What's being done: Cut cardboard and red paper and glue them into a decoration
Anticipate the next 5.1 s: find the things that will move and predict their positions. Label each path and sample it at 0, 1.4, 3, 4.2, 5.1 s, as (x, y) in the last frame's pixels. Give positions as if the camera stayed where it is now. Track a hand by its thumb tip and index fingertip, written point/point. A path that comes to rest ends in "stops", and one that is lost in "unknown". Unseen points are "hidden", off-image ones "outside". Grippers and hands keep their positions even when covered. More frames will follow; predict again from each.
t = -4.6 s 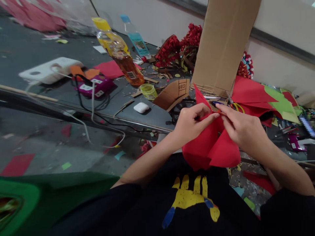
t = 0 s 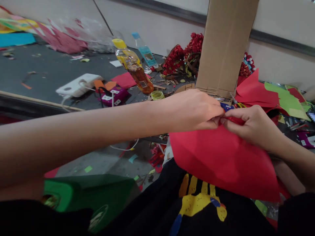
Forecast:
red paper sheet: (224, 157) (277, 55) hidden (226, 95) (223, 90)
blue hot glue gun: (226, 107) (226, 107) (226, 107) (227, 116) (232, 105)
black power cord: hidden (232, 142) (232, 142) (230, 142) (229, 134)
left hand: (218, 121)/(212, 123) (126, 76)/(131, 84) (221, 122)/(221, 120) (209, 118)/(209, 115) (215, 116)/(209, 107)
right hand: (222, 121)/(221, 127) outside/(313, 74) unknown

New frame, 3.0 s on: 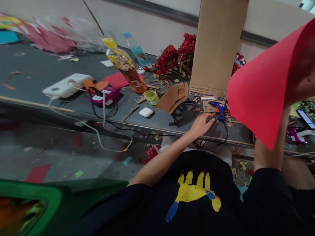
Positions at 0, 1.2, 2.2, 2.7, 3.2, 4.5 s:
red paper sheet: hidden (219, 94) (216, 89) (215, 87) (216, 85) (217, 96)
blue hot glue gun: (220, 108) (220, 114) (224, 104) (226, 99) (229, 99) hidden
black power cord: (225, 140) (223, 140) (222, 132) (222, 129) (231, 127) (236, 136)
left hand: (215, 120)/(215, 119) (202, 117)/(203, 114) (209, 115)/(203, 107) (226, 124)/(220, 113) (232, 130)/(230, 117) (242, 144)/(247, 139)

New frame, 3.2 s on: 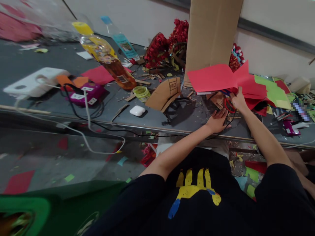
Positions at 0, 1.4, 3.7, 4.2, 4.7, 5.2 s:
red paper sheet: (213, 78) (214, 90) (209, 96) (204, 103) stops
black power cord: (229, 123) (234, 131) (226, 139) (226, 139) (226, 139) (225, 148)
left hand: (230, 126)/(228, 112) (240, 139)/(244, 133) (228, 164)/(227, 164) (231, 150)/(232, 151) unknown
right hand: (230, 91)/(233, 88) (230, 90)/(233, 87) (224, 106)/(225, 103) (253, 128)/(265, 127) (252, 126)/(264, 123) (225, 155)/(222, 154)

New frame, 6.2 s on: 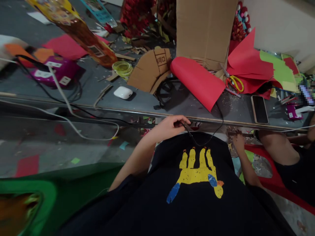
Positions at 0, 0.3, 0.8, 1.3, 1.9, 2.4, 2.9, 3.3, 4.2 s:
black power cord: (198, 143) (197, 143) (209, 128) (210, 115) (213, 108) (215, 113) (209, 121) (205, 119) (209, 117)
left hand: (184, 127)/(189, 125) (187, 130)/(187, 129) (195, 122)/(194, 130) (205, 115)/(204, 121) (213, 105)/(211, 108) (127, 92)/(121, 78) (201, 118)/(198, 105) (207, 120)/(207, 122) (207, 121)/(206, 117)
right hand: (234, 135)/(232, 131) (199, 134)/(197, 132) (213, 143)/(210, 129) (221, 111)/(218, 110) (218, 106)/(216, 105) (225, 111)/(222, 110) (206, 123)/(208, 118) (200, 127)/(201, 116) (219, 118)/(213, 116)

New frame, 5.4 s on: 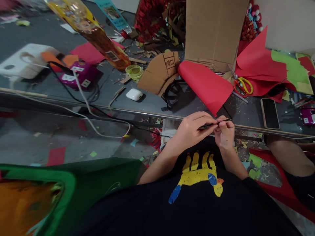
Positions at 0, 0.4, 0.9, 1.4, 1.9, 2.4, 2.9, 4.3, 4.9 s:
left hand: (216, 126)/(216, 125) (216, 127)/(216, 128) (217, 124)/(216, 126) (217, 123)/(219, 122) (218, 127)/(219, 125) (217, 131)/(222, 128) (217, 131)/(221, 129) (217, 129)/(221, 127) (219, 131)/(221, 132)
right hand: (221, 122)/(218, 125) (218, 125)/(217, 126) (220, 122)/(219, 124) (223, 124)/(217, 129) (222, 129)/(217, 130) (221, 129)/(216, 129) (222, 130)/(215, 131) (223, 128)/(216, 129) (223, 128)/(220, 128)

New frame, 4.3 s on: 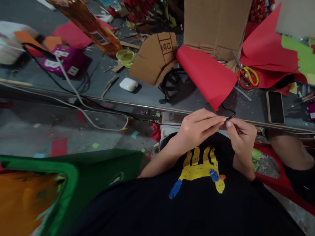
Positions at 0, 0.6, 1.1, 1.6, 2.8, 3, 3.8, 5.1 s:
red paper sheet: (209, 76) (209, 76) (209, 76) (209, 76) (222, 89) (267, 91) (237, 115) (211, 113)
black power cord: (227, 119) (227, 119) (227, 118) (225, 119) (219, 131) (219, 131) hidden hidden
curved cardboard piece with print: (155, 58) (155, 58) (155, 58) (155, 58) (155, 58) (145, 47) (193, 91) hidden
left hand: (221, 124)/(226, 122) (222, 127)/(225, 127) (223, 127)/(224, 128) (220, 122)/(222, 121) (140, 60)/(113, 45) (144, 62)/(138, 57) (188, 111)/(194, 107) (182, 108)/(181, 108)
right hand: (227, 123)/(219, 124) (227, 124)/(223, 123) (226, 123)/(224, 125) (232, 123)/(229, 126) (248, 96)/(248, 92) (297, 98)/(298, 94) (248, 129)/(248, 129) (218, 131)/(214, 130)

